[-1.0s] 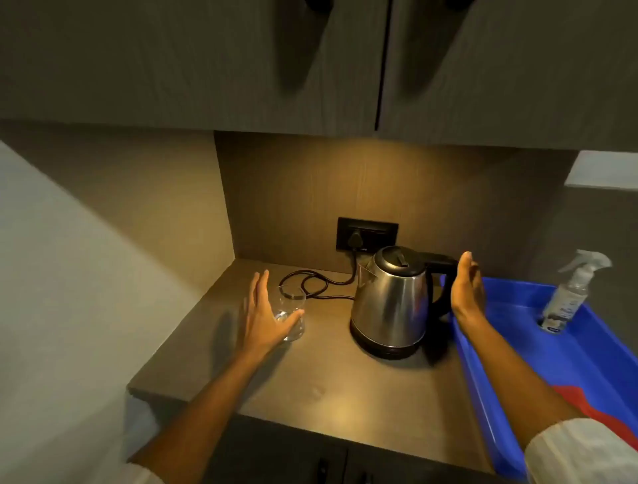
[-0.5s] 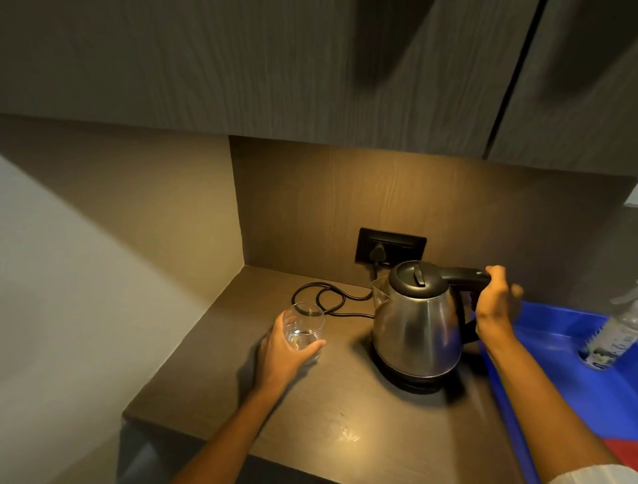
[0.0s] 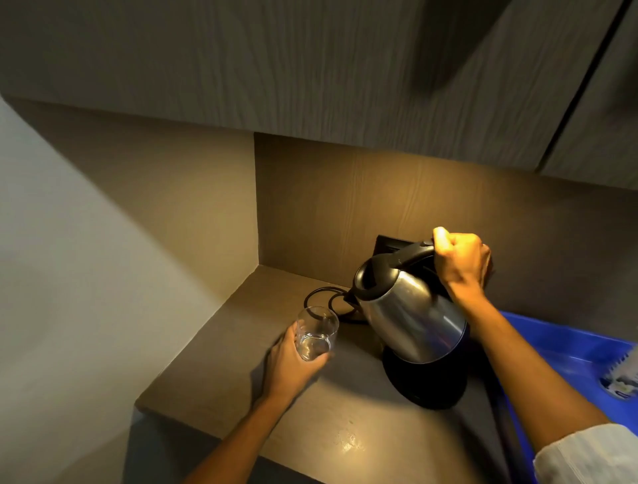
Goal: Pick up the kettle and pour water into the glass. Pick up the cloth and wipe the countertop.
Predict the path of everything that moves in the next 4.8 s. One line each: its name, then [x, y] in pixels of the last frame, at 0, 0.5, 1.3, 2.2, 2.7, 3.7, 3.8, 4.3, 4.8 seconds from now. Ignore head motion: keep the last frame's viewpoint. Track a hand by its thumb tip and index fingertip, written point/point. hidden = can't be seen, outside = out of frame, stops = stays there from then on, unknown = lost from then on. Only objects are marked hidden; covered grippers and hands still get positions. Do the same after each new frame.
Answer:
stainless steel electric kettle: [412, 309] [392, 301] [390, 298] [405, 316] [433, 332] [437, 350] stops
clear drinking glass: [315, 333] [317, 334] [316, 334] [315, 332] [315, 333] [304, 348] stops
red cloth with white tag: outside outside outside outside outside outside outside outside [408, 464]
left hand: [334, 354]/[299, 321] [335, 356]/[304, 323] [334, 355]/[302, 320] [331, 353]/[298, 318] [331, 354]/[296, 318] outside/[562, 472] outside outside/[634, 461] [407, 459]/[376, 420]
right hand: [442, 232]/[451, 262] [388, 215]/[400, 243] [373, 216]/[388, 246] [441, 237]/[438, 268] [518, 290]/[503, 302] outside outside outside [428, 466]/[452, 429]

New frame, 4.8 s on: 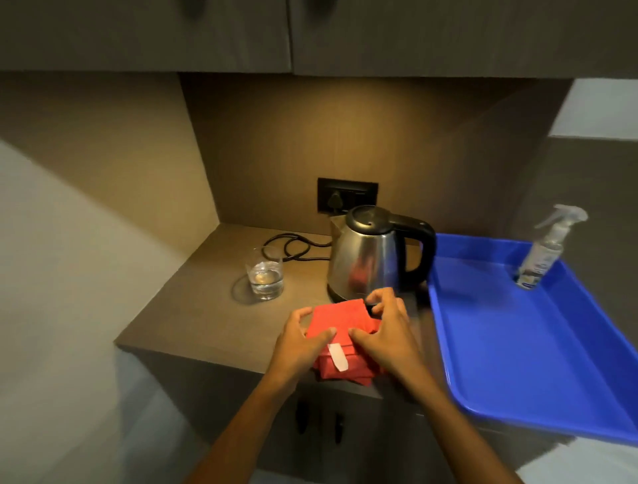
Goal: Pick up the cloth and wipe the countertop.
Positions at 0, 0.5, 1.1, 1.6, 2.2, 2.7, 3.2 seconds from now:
clear drinking glass: [265, 274] [265, 274] [243, 251] [206, 266] [255, 268] [264, 273] [264, 273]
red cloth with white tag: [344, 339] [311, 325] [303, 294] [259, 302] [315, 314] [314, 321] [323, 309]
left hand: [337, 331]/[318, 312] [273, 285]/[238, 260] [262, 264]/[236, 241] [224, 277]/[195, 254] [269, 279]/[245, 257] [269, 280]/[238, 256] [298, 295]/[281, 283]
right hand: [351, 333]/[366, 305] [271, 331]/[295, 298] [272, 286]/[290, 263] [224, 309]/[230, 283] [282, 309]/[298, 283] [311, 299]/[336, 316] [319, 304]/[334, 302]

